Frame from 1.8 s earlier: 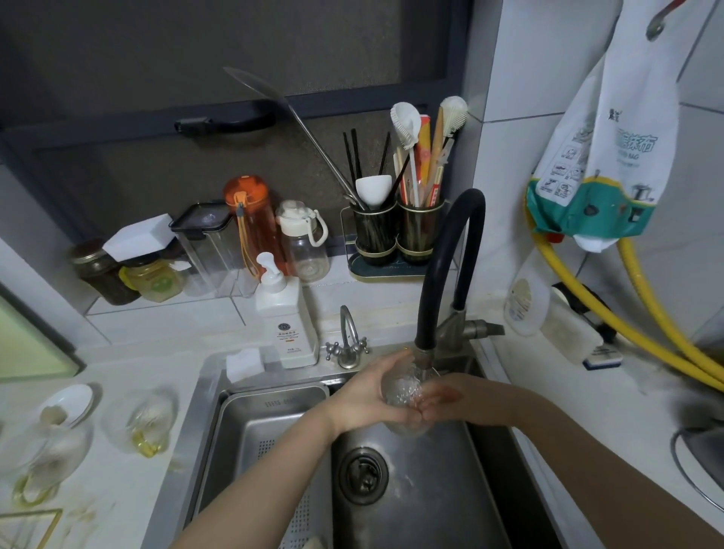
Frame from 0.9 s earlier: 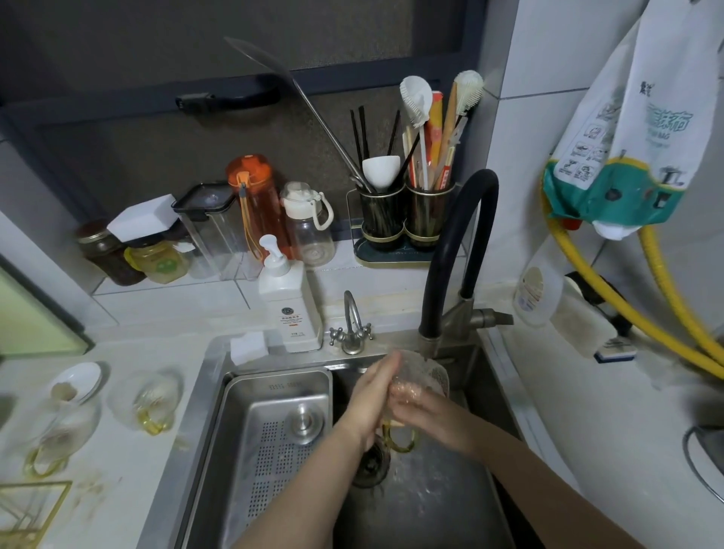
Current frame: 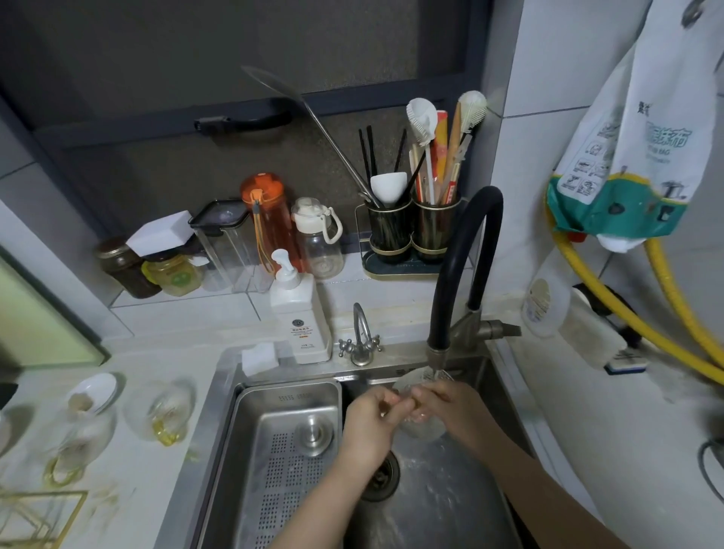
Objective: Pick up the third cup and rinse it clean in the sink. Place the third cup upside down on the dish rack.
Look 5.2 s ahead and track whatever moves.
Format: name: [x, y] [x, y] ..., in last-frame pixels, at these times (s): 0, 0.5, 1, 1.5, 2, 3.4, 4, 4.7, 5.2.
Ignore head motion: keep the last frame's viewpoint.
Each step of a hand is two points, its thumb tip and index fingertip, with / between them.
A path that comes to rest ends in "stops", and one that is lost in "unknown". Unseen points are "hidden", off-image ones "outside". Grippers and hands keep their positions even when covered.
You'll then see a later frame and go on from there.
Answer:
glass cup with gold handle: [423, 405] [418, 405] [412, 417] [434, 404] [438, 384] [438, 444] [417, 493] [409, 538] outside
left hand: [412, 400]/[404, 407] [397, 400]/[401, 404] [388, 409]/[373, 419] [406, 392]/[398, 404] [408, 385]/[405, 394] [402, 417]/[398, 434] [409, 458]/[424, 479] [368, 485]/[393, 498] outside
right hand: [412, 391]/[405, 398] [415, 401]/[411, 389] [406, 444]/[411, 391] [427, 427]/[438, 377] [487, 356]/[512, 326] [445, 460]/[461, 411] [438, 495]/[453, 456] [426, 534]/[423, 523] outside

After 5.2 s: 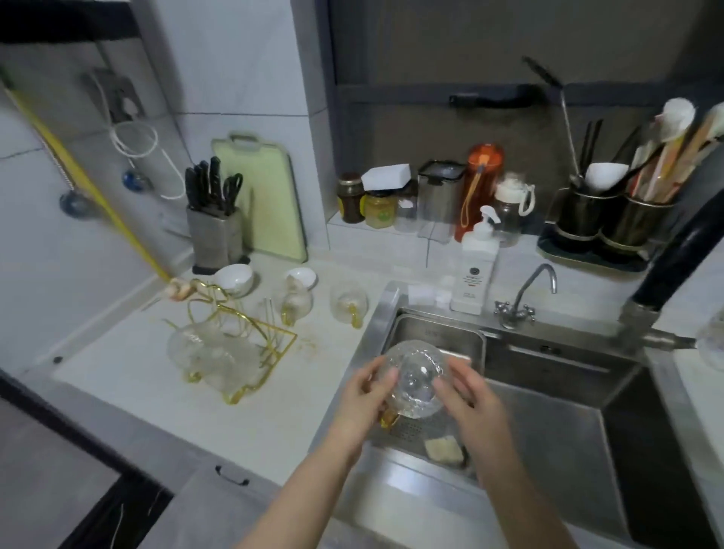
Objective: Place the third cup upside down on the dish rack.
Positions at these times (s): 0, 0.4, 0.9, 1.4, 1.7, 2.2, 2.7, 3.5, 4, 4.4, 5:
glass cup with gold handle: [413, 379] [241, 366] [143, 348] [158, 330] [170, 334] [180, 337] [185, 340] [172, 291] stops
gold wire cup rack: [238, 334] [238, 334] [238, 334] [238, 334] [238, 334] [238, 334] [238, 334] [252, 330] [243, 344] [212, 357] [188, 359]
left hand: [403, 369]/[395, 360] [190, 363]/[194, 355] [78, 339]/[81, 329] [118, 318]/[119, 313] [135, 322]/[138, 317] [146, 326]/[148, 319] [150, 325]/[158, 310] [231, 281]/[209, 266] [214, 295]/[200, 266] [174, 299]/[165, 267] [141, 304]/[152, 276]
right hand: [428, 379]/[438, 353] [221, 376]/[231, 353] [106, 346]/[125, 325] [141, 320]/[156, 305] [152, 315]/[170, 303] [162, 318]/[179, 306] [179, 306]/[188, 304] [240, 318]/[245, 301] [251, 313]/[252, 288] [213, 328]/[216, 326] [153, 353]/[163, 341]

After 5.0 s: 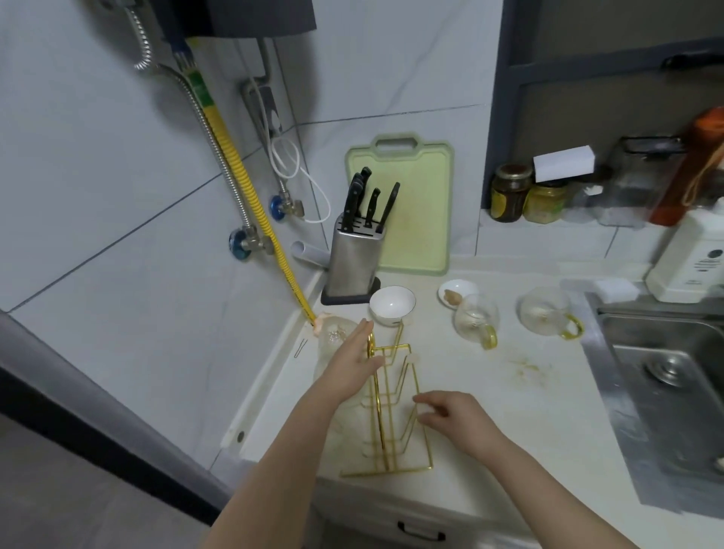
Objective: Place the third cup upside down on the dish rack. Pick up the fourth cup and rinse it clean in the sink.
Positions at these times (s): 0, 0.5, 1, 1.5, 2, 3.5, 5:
glass cup with gold handle: [476, 318] [476, 318] [476, 318] [475, 317] [470, 321] outside outside
gold wire cup rack: [385, 408] [371, 402] [369, 397] [364, 392] [364, 392] [364, 392] hidden
left hand: [383, 354]/[371, 317] [365, 355]/[363, 324] [370, 331]/[360, 311] [500, 325]/[487, 322] [498, 333]/[503, 332] outside outside
right hand: [418, 414]/[411, 395] [384, 425]/[383, 412] [421, 402]/[418, 388] [523, 348]/[521, 333] [519, 327]/[512, 315] outside outside

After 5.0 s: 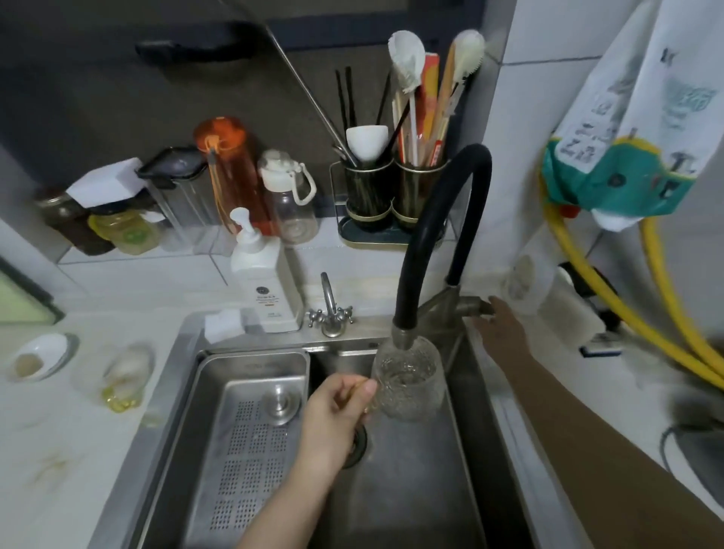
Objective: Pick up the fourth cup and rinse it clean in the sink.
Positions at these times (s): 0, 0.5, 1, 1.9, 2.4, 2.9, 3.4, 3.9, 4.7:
glass cup with gold handle: [407, 378] [412, 371] [400, 378] [402, 380] [402, 402] [387, 376] [407, 384] [394, 395] [386, 409]
left hand: [371, 384]/[371, 387] [377, 378]/[376, 381] [369, 385]/[368, 390] [365, 384]/[364, 388] [363, 403]/[361, 409] [350, 376]/[348, 381] [368, 386]/[367, 391] [357, 384]/[355, 392] [376, 385]/[373, 373]
right hand: [472, 317]/[486, 302] [494, 310]/[486, 319] [497, 308]/[489, 310] [407, 397]/[405, 370] [401, 427]/[408, 390] [381, 395]/[391, 358] [397, 402]/[405, 374] [390, 404]/[394, 371] [377, 404]/[393, 369]

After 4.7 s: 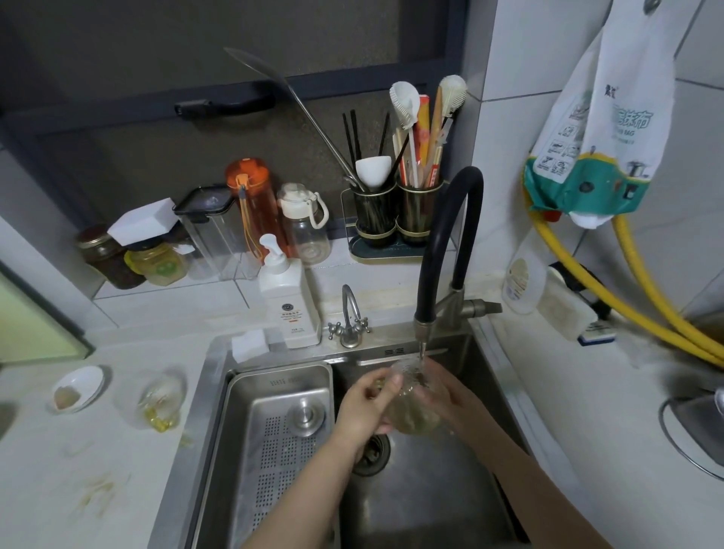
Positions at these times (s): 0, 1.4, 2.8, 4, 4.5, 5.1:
glass cup with gold handle: [413, 397] [395, 365] [413, 367] [400, 367] [408, 370] [410, 374]
left hand: [402, 377]/[398, 368] [367, 348]/[367, 337] [388, 360]/[385, 352] [407, 344]/[384, 326] [418, 350]/[389, 328] [409, 345]/[389, 327]
right hand: [407, 389]/[414, 363] [406, 355]/[405, 348] [405, 395]/[415, 341] [409, 364]/[393, 361] [410, 349]/[394, 355] [405, 356]/[396, 359]

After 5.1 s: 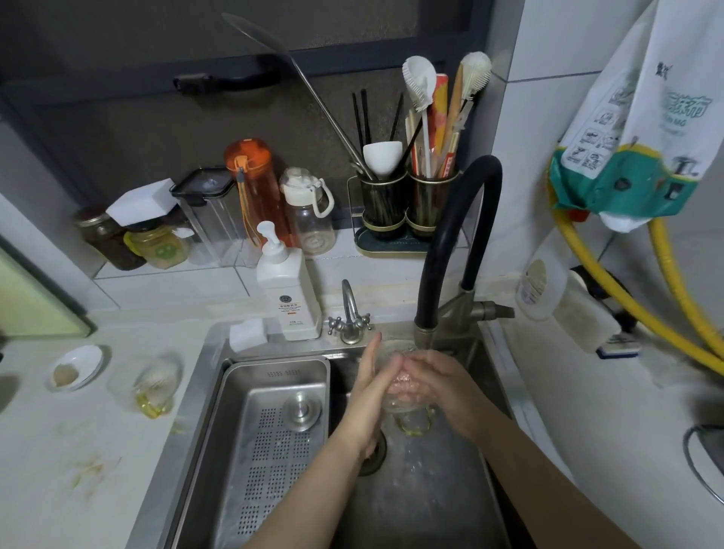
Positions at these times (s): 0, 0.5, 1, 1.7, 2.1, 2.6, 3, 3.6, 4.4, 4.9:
glass cup with gold handle: [407, 383] [398, 375] [404, 380] [406, 391] [400, 384] [407, 390] [411, 394] [412, 388] [417, 379] [433, 371]
left hand: [407, 351]/[388, 329] [399, 343]/[393, 332] [391, 334]/[401, 341] [411, 367]/[393, 349] [404, 362]/[390, 349] [378, 353]/[413, 379] [422, 421]/[397, 354] [423, 410]/[394, 359] [422, 379]/[401, 347] [427, 373]/[415, 346]
right hand: [402, 362]/[393, 364] [405, 362]/[387, 360] [395, 364]/[382, 369] [407, 371]/[391, 369] [404, 379]/[396, 378] [407, 419]/[407, 360] [405, 400]/[406, 364] [424, 390]/[416, 362] [421, 375]/[419, 351] [485, 333]/[509, 307]

